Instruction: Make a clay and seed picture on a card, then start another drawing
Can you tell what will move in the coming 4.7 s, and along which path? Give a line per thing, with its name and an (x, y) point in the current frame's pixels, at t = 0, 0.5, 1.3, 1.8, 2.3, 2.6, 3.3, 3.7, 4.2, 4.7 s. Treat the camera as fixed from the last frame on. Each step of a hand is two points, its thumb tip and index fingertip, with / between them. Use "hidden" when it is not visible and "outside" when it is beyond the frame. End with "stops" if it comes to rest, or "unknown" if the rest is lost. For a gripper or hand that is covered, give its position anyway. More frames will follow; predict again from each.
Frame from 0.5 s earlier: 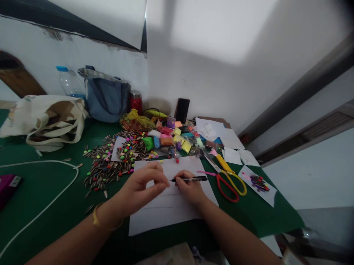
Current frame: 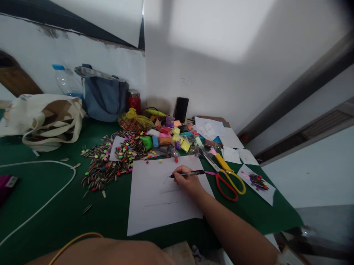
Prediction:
black pen: (187, 174) (187, 176) (180, 183) (180, 183) (182, 182) (185, 181) (188, 178) (190, 177) (185, 177) (184, 177)
right hand: (175, 174)/(174, 176) (174, 178)/(173, 177) (169, 183)/(168, 184) (170, 183)/(168, 185) (172, 183)/(171, 185) (174, 181)/(174, 183) (179, 179)/(178, 181) (180, 176)/(179, 178) (175, 176)/(173, 177) (174, 177)/(173, 177)

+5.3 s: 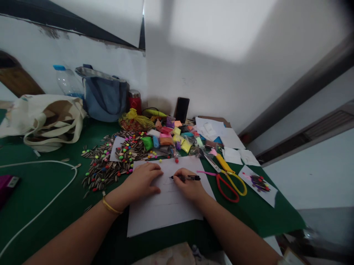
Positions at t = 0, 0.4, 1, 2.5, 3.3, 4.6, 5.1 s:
black pen: (185, 177) (187, 177) (187, 176) (187, 179) (185, 180) (195, 175) (198, 175)
right hand: (175, 177)/(174, 177) (177, 176)/(176, 177) (179, 175)/(177, 177) (178, 177)/(175, 176) (176, 178)/(172, 179) (189, 173)/(187, 175) (192, 174)/(191, 178)

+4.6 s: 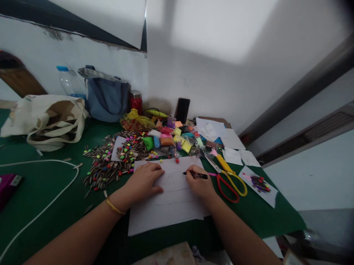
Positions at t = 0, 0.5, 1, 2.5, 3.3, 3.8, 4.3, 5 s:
black pen: (195, 175) (198, 175) (198, 179) (189, 182) (189, 181) (189, 181) (190, 183) (194, 181)
right hand: (189, 173)/(187, 176) (193, 175)/(191, 178) (190, 177)/(188, 177) (180, 180)/(178, 179) (181, 180)/(178, 178) (181, 180)/(178, 180) (182, 181)/(179, 183) (187, 180)/(185, 181)

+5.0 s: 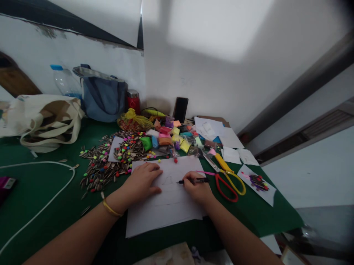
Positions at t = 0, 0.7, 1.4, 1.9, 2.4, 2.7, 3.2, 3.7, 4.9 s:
black pen: (193, 181) (198, 176) (199, 176) (195, 180) (187, 183) (185, 182) (184, 182) (185, 184) (180, 187)
right hand: (186, 180)/(183, 181) (194, 176)/(191, 177) (193, 175)/(190, 177) (185, 178)/(181, 175) (176, 182)/(173, 179) (175, 181)/(171, 180) (175, 181)/(171, 180) (175, 183)/(172, 182) (170, 188)/(165, 184)

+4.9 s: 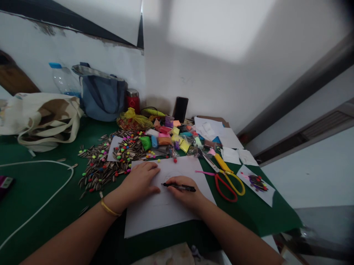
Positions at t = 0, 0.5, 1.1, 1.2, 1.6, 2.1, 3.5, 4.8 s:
black pen: (179, 187) (184, 184) (180, 187) (180, 187) (181, 186) (182, 184) (190, 182) (184, 184)
right hand: (169, 188)/(164, 184) (174, 184)/(170, 183) (170, 188)/(165, 184) (170, 188)/(165, 183) (171, 187)/(166, 183) (172, 184)/(168, 181) (180, 181)/(176, 182) (174, 184)/(171, 183)

